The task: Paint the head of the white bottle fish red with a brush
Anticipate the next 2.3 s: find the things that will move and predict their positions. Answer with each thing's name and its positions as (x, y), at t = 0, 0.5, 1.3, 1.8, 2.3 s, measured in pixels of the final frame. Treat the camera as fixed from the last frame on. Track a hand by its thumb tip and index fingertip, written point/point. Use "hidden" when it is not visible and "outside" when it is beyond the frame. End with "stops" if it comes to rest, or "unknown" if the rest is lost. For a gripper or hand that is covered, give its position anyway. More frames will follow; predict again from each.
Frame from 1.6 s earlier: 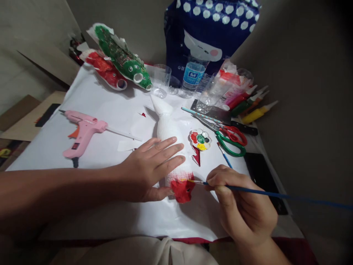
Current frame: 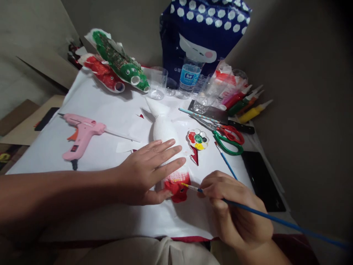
blue-handled paintbrush with yellow tip: (254, 211) (251, 203) (253, 202) (252, 201) (234, 199)
right hand: (212, 198)/(203, 202) (204, 193)/(197, 195) (203, 190)/(199, 192) (206, 192)/(201, 196) (215, 181)/(213, 172)

